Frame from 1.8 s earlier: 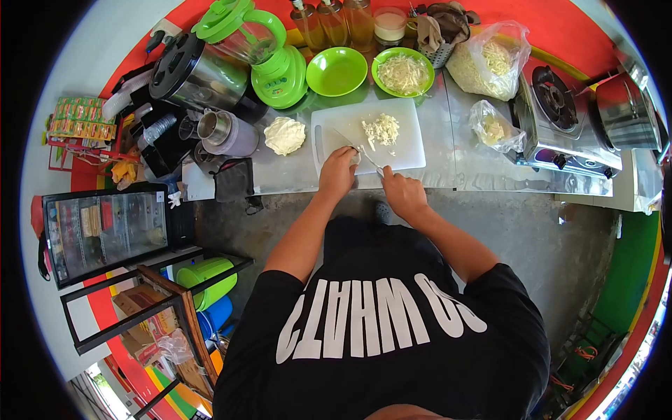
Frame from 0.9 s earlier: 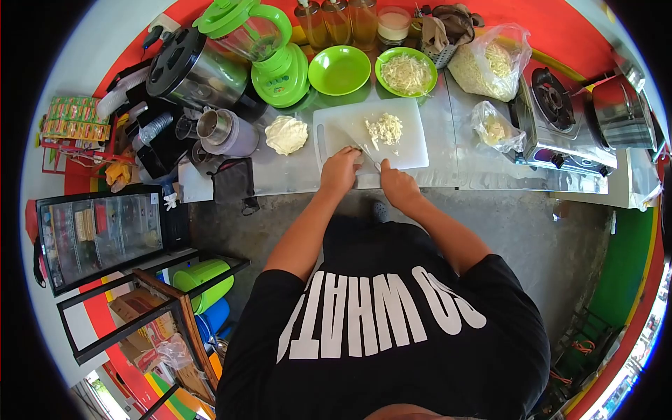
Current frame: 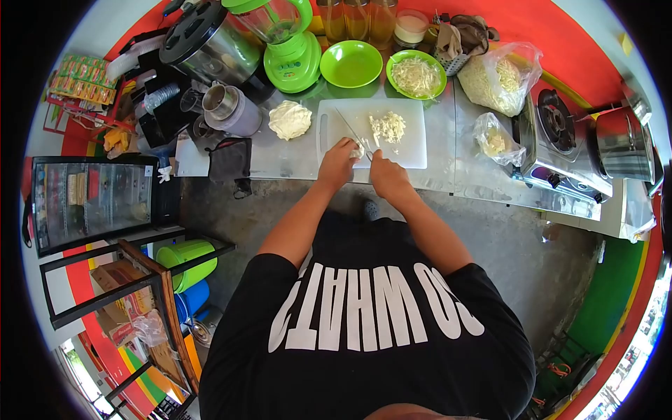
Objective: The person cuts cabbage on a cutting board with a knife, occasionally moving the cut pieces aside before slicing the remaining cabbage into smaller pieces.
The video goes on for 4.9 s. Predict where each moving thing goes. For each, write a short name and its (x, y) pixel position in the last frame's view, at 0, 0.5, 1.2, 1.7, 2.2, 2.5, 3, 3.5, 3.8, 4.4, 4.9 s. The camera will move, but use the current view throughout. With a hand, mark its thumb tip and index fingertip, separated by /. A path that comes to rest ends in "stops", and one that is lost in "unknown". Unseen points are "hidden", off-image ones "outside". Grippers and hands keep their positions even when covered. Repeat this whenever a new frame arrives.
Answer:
right hand: (379, 171)/(381, 162) (380, 176)/(382, 168) (377, 174)/(377, 162) (384, 177)/(386, 168) (372, 174)/(383, 167) (375, 172)/(380, 166) (373, 170)/(376, 161) (370, 167)/(373, 159) (369, 171)/(373, 162) (373, 174)/(375, 165) (387, 180)/(392, 169)

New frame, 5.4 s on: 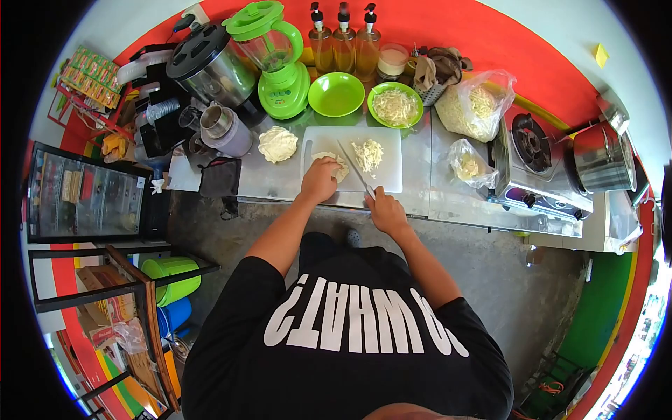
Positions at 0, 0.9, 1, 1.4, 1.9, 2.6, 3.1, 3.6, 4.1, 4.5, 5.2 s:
kitchen knife: (356, 170) (346, 169) (345, 167) (344, 163) (344, 167) (343, 161) (341, 161) stops
right hand: (368, 198)/(378, 196) (361, 197)/(365, 194) (361, 193)/(365, 190) (360, 192)/(364, 187) (359, 198)/(362, 192) (363, 199)/(364, 186) (356, 193)/(360, 184) stops

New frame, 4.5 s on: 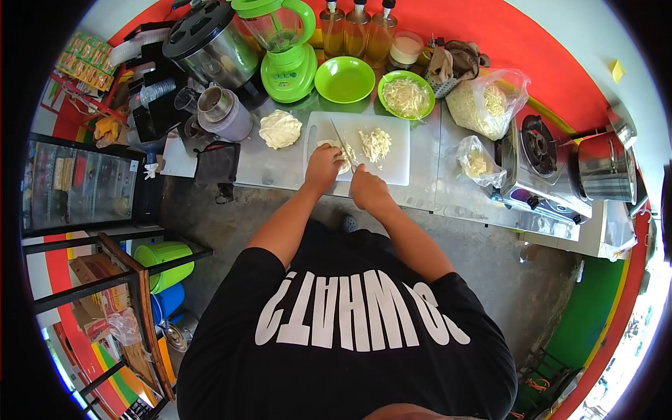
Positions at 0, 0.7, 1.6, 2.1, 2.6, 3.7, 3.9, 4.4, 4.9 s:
kitchen knife: (344, 150) (344, 153) (365, 161) (356, 157) (345, 154) (336, 150) (338, 152) (337, 155) (336, 150)
left hand: (343, 162)/(339, 156) (339, 159)/(339, 157) (325, 165)/(333, 155) stops
right hand: (360, 185)/(363, 175) (358, 185)/(362, 175) (381, 199)/(388, 189) (367, 182)/(378, 180) (363, 182)/(369, 175) (349, 185)/(355, 175) (351, 187)/(356, 177) (348, 190)/(354, 178) (343, 189)/(352, 174)

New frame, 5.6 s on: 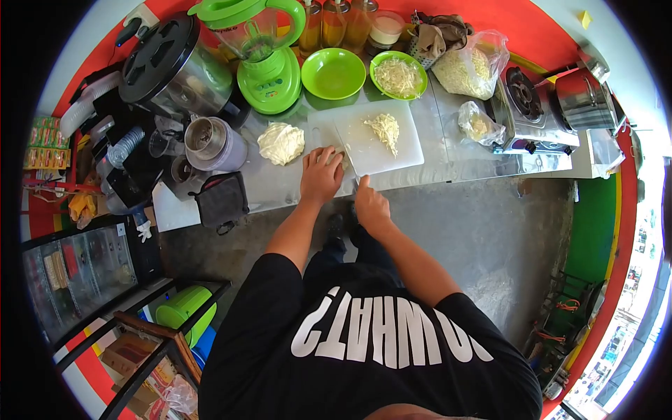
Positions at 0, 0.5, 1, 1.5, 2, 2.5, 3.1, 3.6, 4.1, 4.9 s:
kitchen knife: (349, 159) (345, 150) (344, 146) (350, 150) (352, 153) (355, 159) (350, 150) (347, 146) stops
right hand: (363, 200)/(368, 187) (359, 189)/(364, 180) (360, 182)/(365, 173) (363, 189)/(370, 175) (364, 180)/(374, 178) (367, 194)/(377, 188) (359, 185)/(369, 186) (358, 179)/(367, 178) (355, 177)/(365, 175) (351, 177)/(362, 176)

